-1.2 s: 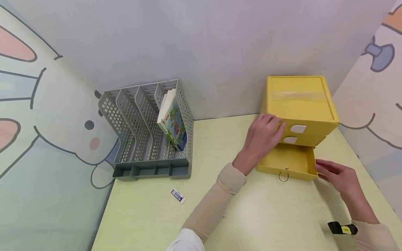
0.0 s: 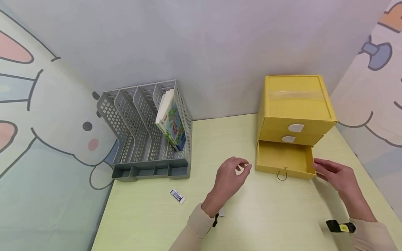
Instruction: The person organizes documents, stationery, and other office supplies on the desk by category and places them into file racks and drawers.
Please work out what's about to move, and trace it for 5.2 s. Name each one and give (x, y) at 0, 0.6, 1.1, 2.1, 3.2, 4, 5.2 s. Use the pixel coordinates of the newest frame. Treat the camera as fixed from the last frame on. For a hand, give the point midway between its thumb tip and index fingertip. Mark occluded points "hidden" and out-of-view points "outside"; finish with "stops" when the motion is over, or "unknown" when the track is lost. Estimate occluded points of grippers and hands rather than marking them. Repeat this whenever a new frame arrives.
white eraser: hidden (214, 211) (214, 211) (211, 209) (219, 197) (241, 176) (287, 155)
left hand: (252, 168) (233, 184) (220, 196) (211, 214) (221, 195) (243, 173) (289, 152)

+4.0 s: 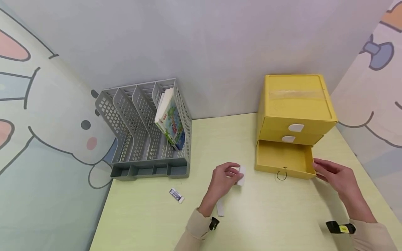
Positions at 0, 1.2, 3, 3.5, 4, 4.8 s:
white eraser: (241, 176) (287, 155) hidden hidden hidden (302, 165)
left hand: (243, 173) (289, 152) unknown

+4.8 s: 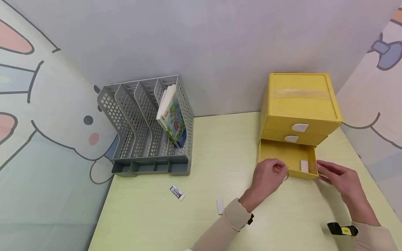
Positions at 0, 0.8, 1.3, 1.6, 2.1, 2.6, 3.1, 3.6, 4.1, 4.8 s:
white eraser: (220, 206) (220, 206) (220, 206) (220, 206) (221, 207) (221, 206) (225, 200) (234, 185) (247, 172) (270, 157)
left hand: (289, 170) (252, 181) (226, 194) (221, 201) (223, 205) (223, 204) (224, 197) (233, 183) (248, 170) (272, 155)

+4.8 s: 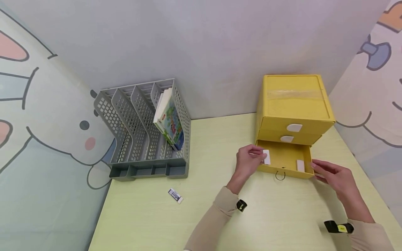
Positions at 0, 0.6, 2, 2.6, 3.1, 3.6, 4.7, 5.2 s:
white eraser: (266, 157) (287, 156) hidden hidden (295, 165) stops
left hand: (268, 155) (290, 153) unknown

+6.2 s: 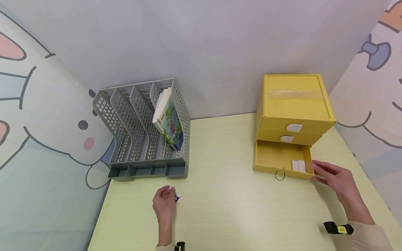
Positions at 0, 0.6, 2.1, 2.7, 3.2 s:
eraser with blue and white sleeve: (177, 197) (176, 196) (191, 184) (212, 173) (238, 165)
left hand: (170, 190) (171, 193) (186, 180) (209, 168) (237, 159)

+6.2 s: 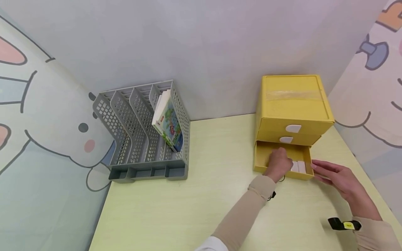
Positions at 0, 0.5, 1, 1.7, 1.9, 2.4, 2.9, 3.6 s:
right hand: (316, 167) (315, 167) (315, 167) (314, 167) (314, 167) (317, 166) (301, 182) (285, 180)

